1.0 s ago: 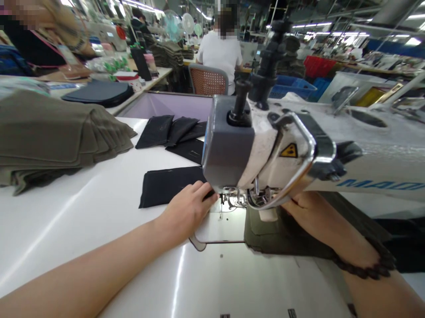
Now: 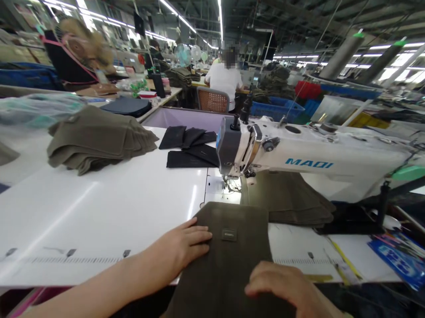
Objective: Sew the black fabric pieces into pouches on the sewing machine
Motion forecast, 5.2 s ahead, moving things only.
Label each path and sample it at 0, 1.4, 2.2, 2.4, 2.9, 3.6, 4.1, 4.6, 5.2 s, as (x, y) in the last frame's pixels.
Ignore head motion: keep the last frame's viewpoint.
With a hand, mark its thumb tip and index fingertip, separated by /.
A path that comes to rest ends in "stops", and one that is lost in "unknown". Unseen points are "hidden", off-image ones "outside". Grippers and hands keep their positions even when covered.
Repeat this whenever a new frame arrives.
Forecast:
black fabric piece with olive reverse: (226, 261) (200, 228) (194, 227) (193, 227) (194, 228) (195, 229) (196, 233) (196, 230) (196, 223)
left hand: (202, 258)/(213, 256) (162, 232)/(171, 211) (159, 231)/(165, 215) (159, 231)/(165, 215) (158, 231)/(163, 215) (159, 226)/(167, 218) (156, 228)/(166, 217) (159, 221)/(168, 217) (193, 227)/(198, 214)
right hand: outside/(242, 282) (236, 233)/(232, 232) (233, 226)/(229, 221) (233, 225)/(229, 220) (233, 225)/(229, 220) (232, 225)/(230, 220) (231, 229)/(233, 223) (225, 228)/(230, 222) (198, 239)/(199, 219)

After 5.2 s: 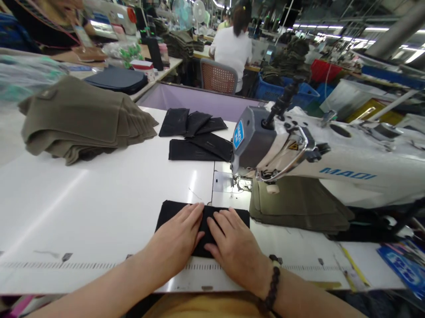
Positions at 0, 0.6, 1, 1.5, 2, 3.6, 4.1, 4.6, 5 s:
black fabric piece with olive reverse: (205, 228) (196, 229) (208, 210) (224, 188) (224, 179) (221, 168) (219, 160) stops
left hand: (201, 230)/(205, 215) (181, 232)/(176, 195) (207, 222)/(210, 200) (232, 202)/(233, 186) (231, 195)/(230, 185) unknown
right hand: (206, 243)/(207, 221) (207, 241)/(202, 215) (216, 237)/(219, 215) (239, 208)/(233, 206) (239, 206)/(235, 199) (239, 203)/(234, 198) (239, 200)/(234, 192) stops

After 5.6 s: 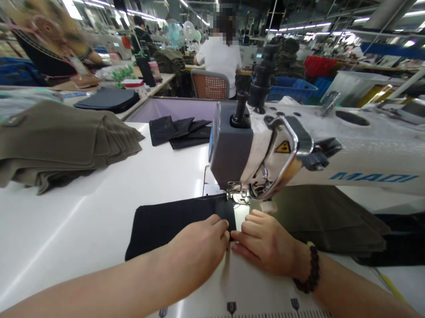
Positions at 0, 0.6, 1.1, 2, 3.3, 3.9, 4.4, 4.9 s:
black fabric piece with olive reverse: (183, 223) (183, 209) (185, 188) (170, 165) (210, 187) (210, 190) (208, 174) (206, 169)
left hand: (228, 249)/(228, 243) (216, 233)/(218, 231) (220, 206)/(225, 201) (149, 147)/(170, 126) (224, 212)/(225, 208) (222, 227)/(225, 225) (223, 207)/(222, 211) (222, 205)/(221, 205)
right hand: (233, 243)/(235, 242) (232, 234)/(229, 226) (231, 222)/(228, 208) (237, 225)/(230, 219) (234, 223)/(230, 214) (233, 230)/(230, 227) (233, 221)/(228, 209) (233, 221)/(228, 206)

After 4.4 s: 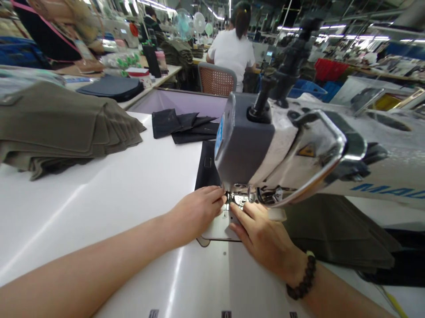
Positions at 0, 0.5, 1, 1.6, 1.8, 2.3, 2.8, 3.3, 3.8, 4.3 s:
black fabric piece with olive reverse: (210, 172) (208, 167) (179, 221) (183, 207) (185, 196) (187, 178) (164, 202) (159, 234) (161, 242) (157, 256)
left hand: (223, 208)/(222, 212) (222, 205)/(221, 206) (221, 249)/(220, 253) (217, 236)/(228, 230) (218, 222)/(228, 215) (221, 207)/(230, 202) (189, 235)/(203, 232) (183, 306)/(193, 298) outside (160, 279)/(163, 282)
right hand: (233, 223)/(229, 210) (233, 223)/(229, 208) (235, 253)/(234, 247) (233, 239)/(230, 230) (232, 230)/(230, 215) (232, 230)/(229, 213) (241, 227)/(233, 222) (212, 275)/(207, 258) (216, 257)/(212, 254) (219, 265)/(216, 273)

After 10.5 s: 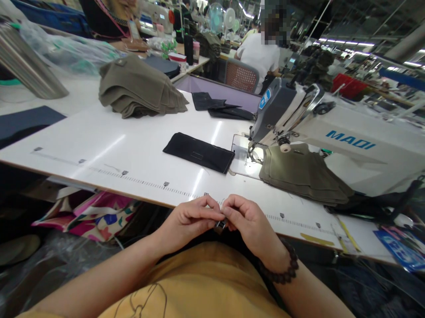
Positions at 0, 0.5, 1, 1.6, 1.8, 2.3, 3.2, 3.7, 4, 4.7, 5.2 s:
metal bobbin case: (221, 224) (220, 218) (224, 219) (225, 216) (226, 217) (218, 212) (222, 221) stops
small silver bobbin: hidden hidden hidden hidden hidden (226, 213) (234, 206) (227, 213) (226, 215) (227, 218) (227, 218)
left hand: (216, 222)/(226, 219) (213, 217)/(226, 215) (217, 223)/(231, 216) (217, 224)/(229, 218) (217, 224)/(230, 220) (216, 217)/(218, 202) (219, 228)/(220, 214) stops
right hand: (221, 206)/(224, 218) (233, 205)/(231, 205) (222, 220)/(223, 211) (226, 220)/(224, 211) (228, 221)/(227, 213) (229, 223)/(227, 211) (235, 209)/(233, 204) (229, 217)/(228, 211) (229, 224)/(227, 214) (233, 227)/(227, 218) (229, 227)/(227, 216)

